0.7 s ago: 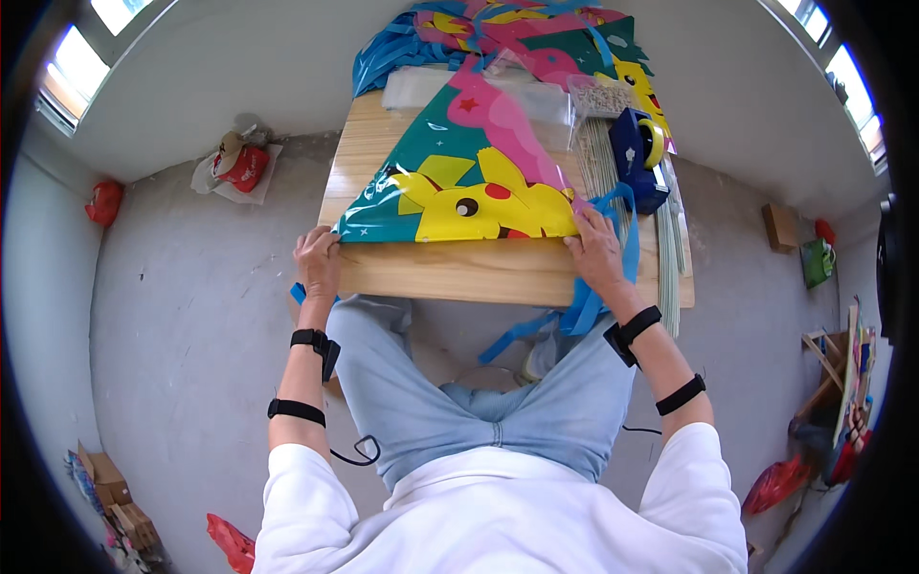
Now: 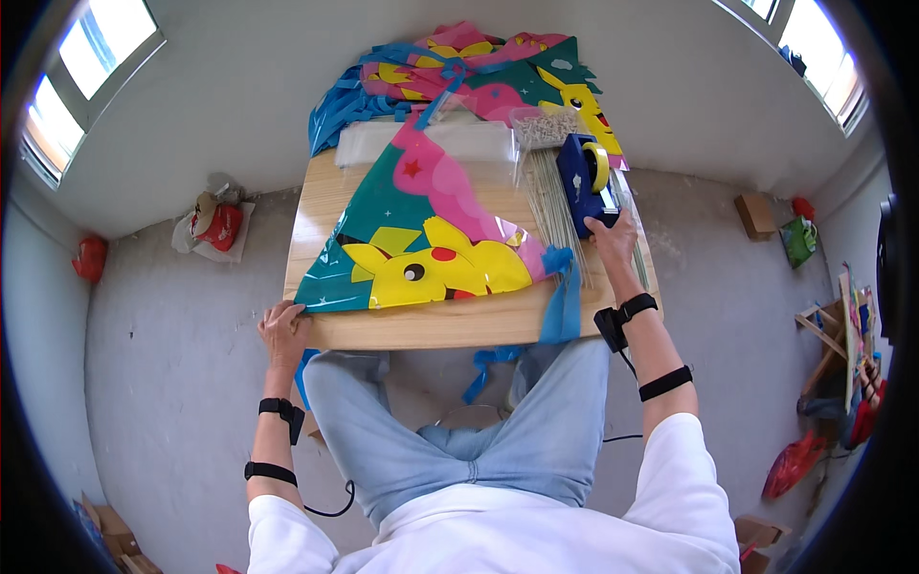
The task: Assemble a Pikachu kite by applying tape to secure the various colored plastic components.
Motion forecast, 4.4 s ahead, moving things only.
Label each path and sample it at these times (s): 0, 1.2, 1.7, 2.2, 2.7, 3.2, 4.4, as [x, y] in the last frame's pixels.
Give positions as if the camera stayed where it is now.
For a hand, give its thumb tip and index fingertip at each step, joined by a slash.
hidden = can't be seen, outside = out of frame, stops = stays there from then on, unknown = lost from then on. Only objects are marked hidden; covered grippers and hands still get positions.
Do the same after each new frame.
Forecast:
blue tape dispenser with yellow tape: [587, 184] [580, 164] [588, 165] stops
bunch of thin pale sticks: [553, 208] [553, 208] [547, 187] [546, 177] [556, 200] [558, 200] [565, 200]
right hand: [587, 223]/[613, 216] [574, 203]/[603, 202] [545, 229]/[562, 214] [558, 216]/[558, 215] [576, 257]/[595, 246] [567, 265]/[585, 251] [571, 281]/[584, 278]

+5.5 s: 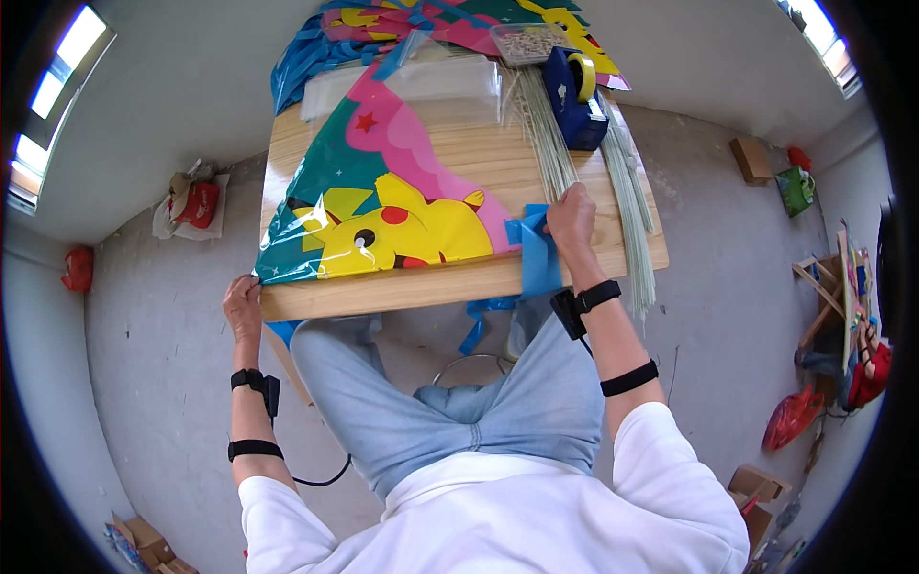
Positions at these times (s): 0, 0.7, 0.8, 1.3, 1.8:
left hand: [254, 286]/[254, 281] [350, 280]/[349, 262] stops
right hand: [560, 208]/[563, 204] [557, 218]/[561, 219] [559, 213]/[560, 216] [564, 204]/[568, 206] [570, 194]/[578, 192]

